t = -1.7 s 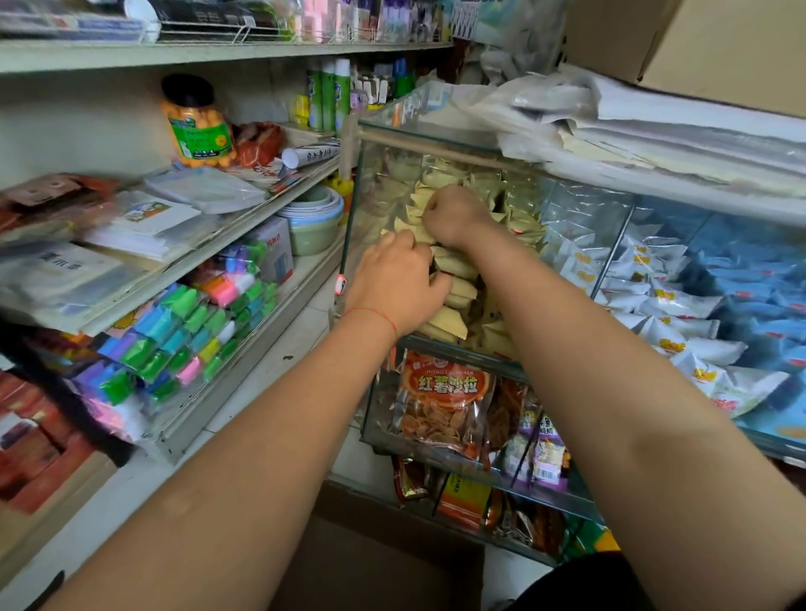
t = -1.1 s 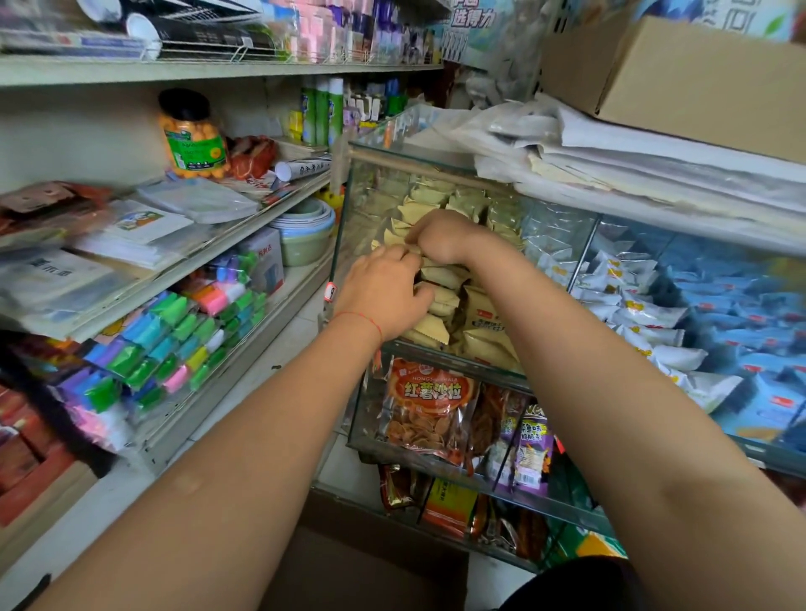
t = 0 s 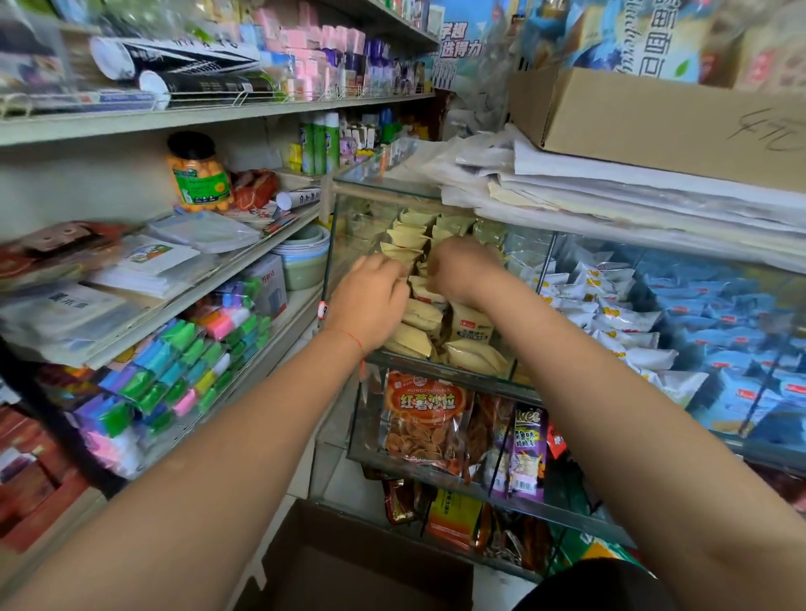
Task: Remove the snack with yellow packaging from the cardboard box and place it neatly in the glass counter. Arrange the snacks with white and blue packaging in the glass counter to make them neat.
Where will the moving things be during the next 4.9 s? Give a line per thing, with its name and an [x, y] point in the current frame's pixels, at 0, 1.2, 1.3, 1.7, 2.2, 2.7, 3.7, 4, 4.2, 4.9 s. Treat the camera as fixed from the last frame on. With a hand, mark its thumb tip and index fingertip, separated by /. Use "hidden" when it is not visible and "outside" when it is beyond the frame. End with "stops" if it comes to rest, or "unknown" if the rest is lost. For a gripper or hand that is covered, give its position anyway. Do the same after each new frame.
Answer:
left hand: [400, 279]/[405, 270] [428, 322]/[424, 302] [432, 324]/[424, 302] [430, 325]/[425, 299] [431, 318]/[436, 298] [415, 290]/[413, 256] [416, 270]/[420, 246] [417, 276]/[421, 255] [417, 277]/[422, 257] [593, 353]/[569, 354]
right hand: [436, 278]/[435, 273] [464, 337]/[481, 335] [462, 344]/[466, 331] [479, 302]/[476, 306] [471, 324]/[474, 320] [453, 287]/[452, 273] [457, 248]/[477, 229] [448, 242]/[478, 235] [447, 238]/[477, 232] [619, 312]/[616, 307]

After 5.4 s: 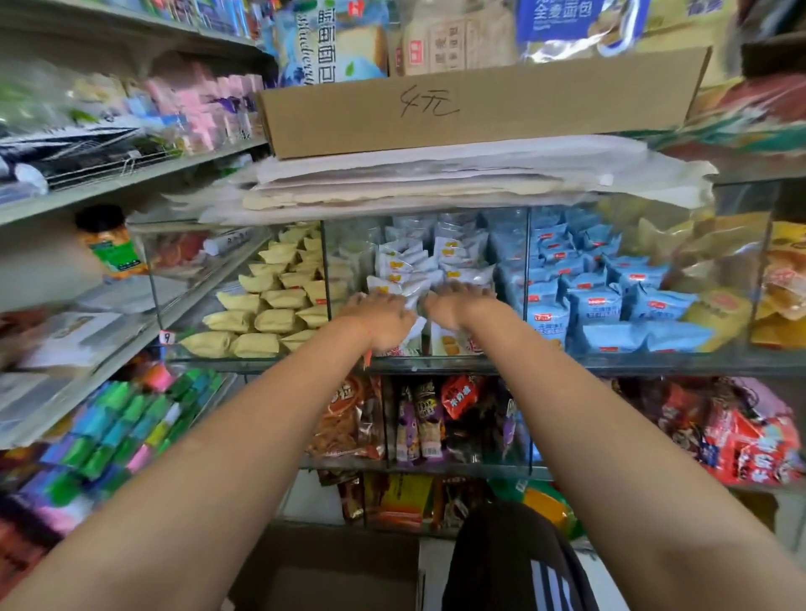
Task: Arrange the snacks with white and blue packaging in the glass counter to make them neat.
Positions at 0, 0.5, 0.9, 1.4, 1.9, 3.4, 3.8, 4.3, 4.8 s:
left hand: [411, 309]/[402, 297] [420, 271]/[416, 260] [418, 267]/[405, 275] [418, 315]/[408, 302] [411, 290]/[406, 284] [413, 286]/[407, 293] [418, 292]/[413, 294] [427, 305]/[429, 296] [462, 340]/[452, 304]
right hand: [426, 297]/[443, 281] [443, 256]/[455, 237] [440, 260]/[452, 249] [426, 294]/[425, 284] [447, 289]/[453, 270] [463, 284]/[463, 265] [457, 277]/[455, 261] [466, 298]/[453, 289] [461, 296]/[458, 279]

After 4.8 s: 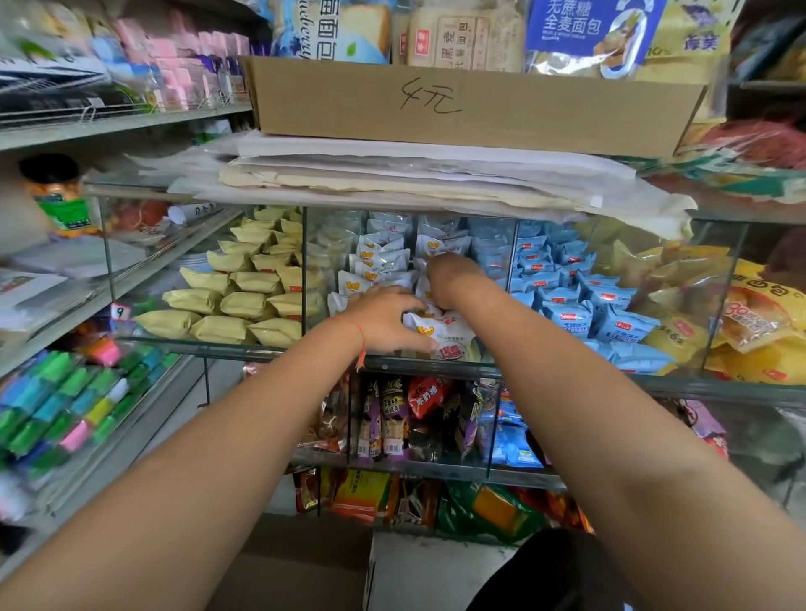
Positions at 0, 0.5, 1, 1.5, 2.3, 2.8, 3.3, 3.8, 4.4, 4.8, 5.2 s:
white snack packet: [443, 336] [446, 339] [437, 337] [440, 339] [427, 341] stops
left hand: [437, 343]/[430, 305] [425, 339]/[410, 288] [369, 331]/[379, 289] [384, 313]/[384, 281] [396, 287]/[385, 264] [390, 271]/[375, 278] [394, 265]/[385, 264] [411, 344]/[382, 306] [406, 305]/[391, 290] [401, 310]/[385, 282] [394, 306]/[384, 284]
right hand: [439, 298]/[438, 281] [430, 343]/[442, 326] [436, 356]/[431, 286] [431, 341]/[440, 309] [388, 249]/[390, 265] [422, 256]/[428, 245] [424, 242]/[427, 248] [369, 294]/[364, 287] [413, 265]/[399, 252] [390, 244]/[391, 231] [391, 254]/[396, 218]

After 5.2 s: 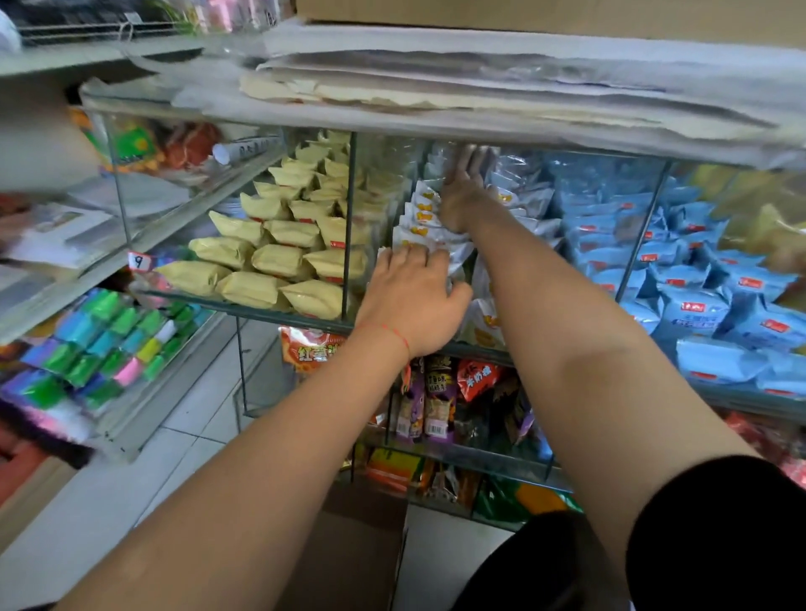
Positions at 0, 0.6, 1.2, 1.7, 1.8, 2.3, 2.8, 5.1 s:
left hand: [457, 276]/[445, 246] [458, 280]/[447, 258] [458, 282]/[448, 253] [459, 283]/[446, 259] [459, 283]/[447, 260] [455, 283]/[446, 255] [455, 296]/[425, 322] [444, 292]/[449, 248]
right hand: [452, 208]/[462, 164] [430, 225]/[450, 178] [430, 208]/[443, 169] [444, 211]/[445, 188] [446, 213]/[451, 205] [447, 210]/[447, 198] [482, 247]/[498, 255] [405, 212]/[408, 233]

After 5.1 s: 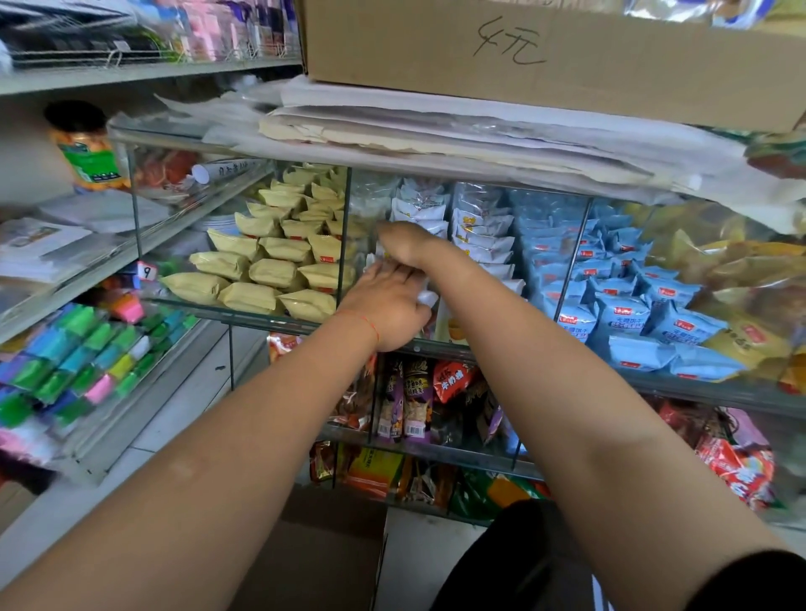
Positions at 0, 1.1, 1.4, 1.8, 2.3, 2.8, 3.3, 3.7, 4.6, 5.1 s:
left hand: [422, 299]/[426, 263] [421, 295]/[422, 256] [420, 295]/[423, 257] [419, 294]/[422, 256] [418, 295]/[421, 257] [422, 294]/[423, 257] [419, 296]/[421, 256] [417, 298]/[421, 255] [411, 293]/[409, 265] [398, 299]/[396, 285]
right hand: [386, 231]/[388, 250] [419, 208]/[416, 217] [412, 209]/[408, 223] [413, 240]/[413, 242] [403, 249]/[414, 244] [400, 261]/[410, 242] [401, 251]/[417, 233] [413, 260]/[421, 253] [437, 267]/[412, 265] [403, 302]/[404, 278]

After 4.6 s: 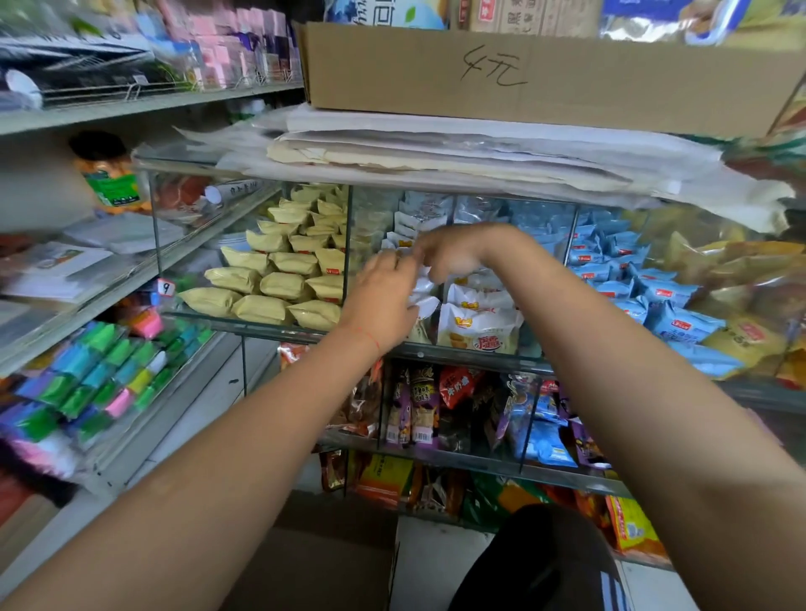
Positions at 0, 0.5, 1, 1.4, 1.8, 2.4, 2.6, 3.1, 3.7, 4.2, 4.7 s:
white snack packet: [422, 317] [424, 326] hidden hidden hidden hidden hidden hidden [424, 338] [418, 333] [418, 333]
left hand: [413, 301]/[410, 274] [401, 307]/[398, 294] [419, 291]/[421, 264] [419, 290]/[421, 266] [424, 287]/[421, 267] [464, 299]/[438, 264] [472, 328]/[447, 266] [460, 280]/[449, 262] [416, 310]/[411, 316] [429, 286]/[419, 259] [435, 270]/[421, 255]
right hand: [437, 275]/[413, 274] [405, 310]/[407, 287] [463, 248]/[467, 245] [430, 235]/[458, 238] [454, 231]/[470, 235] [480, 285]/[478, 274] [482, 281]/[481, 271] [484, 275]/[493, 277] [485, 284]/[491, 283] [465, 265]/[473, 261] [458, 237]/[475, 234]

